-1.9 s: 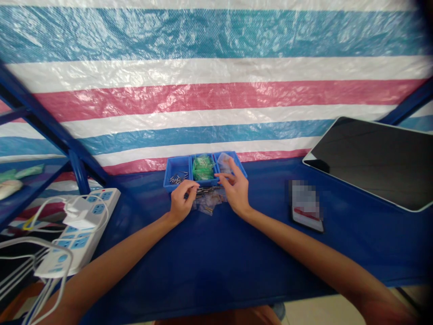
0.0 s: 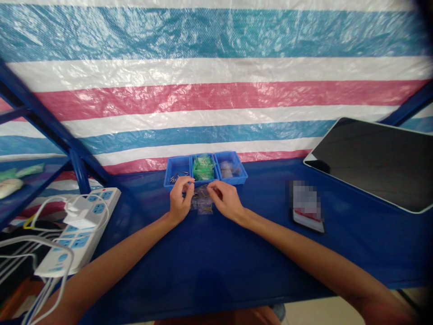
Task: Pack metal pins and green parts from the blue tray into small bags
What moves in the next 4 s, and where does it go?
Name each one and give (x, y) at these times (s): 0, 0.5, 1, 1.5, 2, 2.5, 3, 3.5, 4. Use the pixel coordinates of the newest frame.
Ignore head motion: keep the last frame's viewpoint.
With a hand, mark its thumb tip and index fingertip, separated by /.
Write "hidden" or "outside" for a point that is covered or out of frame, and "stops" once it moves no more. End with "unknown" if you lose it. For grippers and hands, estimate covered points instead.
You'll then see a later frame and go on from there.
left hand: (192, 186)/(194, 181) (204, 192)/(205, 185) (204, 191)/(205, 189) (203, 191)/(204, 189) (203, 193)/(203, 193) (202, 192)/(202, 194) (202, 190)/(203, 189) (202, 190)/(203, 188) (201, 191)/(201, 183)

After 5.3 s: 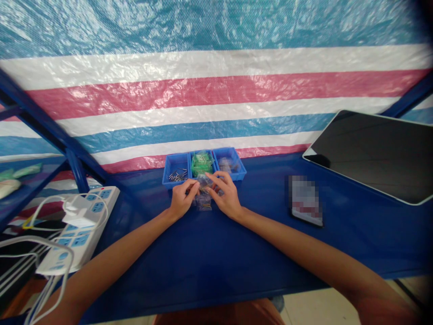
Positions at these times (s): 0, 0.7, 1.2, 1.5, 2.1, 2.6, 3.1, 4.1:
right hand: (210, 189)/(206, 174) (207, 190)/(204, 189) (207, 188)/(204, 189) (204, 191)/(203, 193) stops

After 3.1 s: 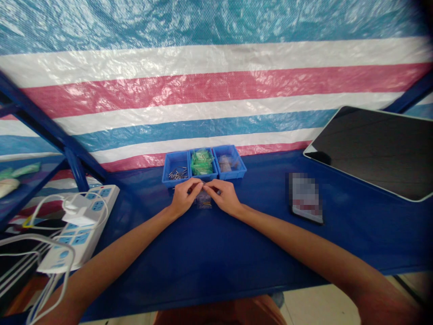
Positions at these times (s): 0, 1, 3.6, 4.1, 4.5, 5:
small clear plastic bag: (204, 184) (203, 185) (202, 179) (203, 178) (203, 183) (216, 163)
left hand: (201, 186)/(203, 186) (201, 186)/(202, 185) (200, 184)/(201, 177) (197, 183)/(200, 178) (197, 185)/(199, 183) (190, 180)/(190, 172)

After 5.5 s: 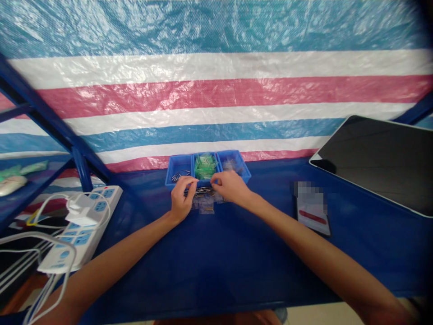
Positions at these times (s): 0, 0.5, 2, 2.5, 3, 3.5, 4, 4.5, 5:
left hand: (195, 185)/(198, 183) (196, 186)/(200, 184) (196, 186)/(199, 183) (199, 186)/(202, 182) (203, 189)/(205, 186) (201, 187)/(202, 188) (202, 187)/(202, 184) stops

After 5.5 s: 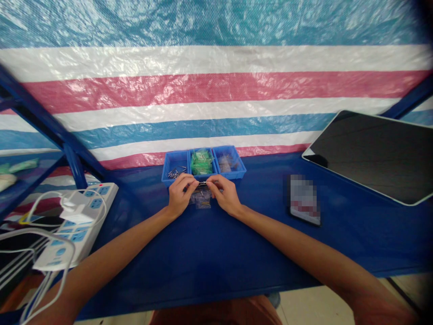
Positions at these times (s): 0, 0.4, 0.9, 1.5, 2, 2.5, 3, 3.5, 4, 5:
left hand: (197, 183)/(198, 185) (200, 185)/(200, 184) (193, 182)/(197, 179) (199, 185)/(200, 176) (198, 184)/(197, 176) (197, 185)/(198, 178) (184, 175)/(186, 170) (185, 175)/(188, 167) (194, 185)/(199, 189) (195, 185)/(200, 191)

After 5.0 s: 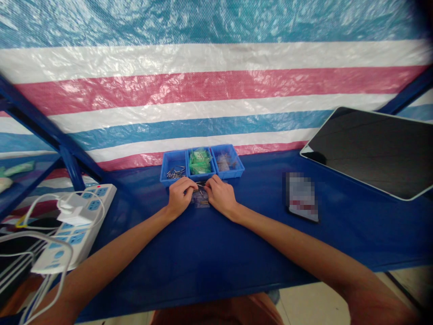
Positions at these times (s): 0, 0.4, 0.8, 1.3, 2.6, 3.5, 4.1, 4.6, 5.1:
left hand: (193, 185)/(198, 190) (193, 182)/(199, 175) (197, 183)/(202, 178) (200, 185)/(202, 182) (196, 181)/(196, 185) (197, 183)/(198, 183) (197, 183)/(197, 187) (197, 184)/(199, 185) (197, 183)/(199, 181)

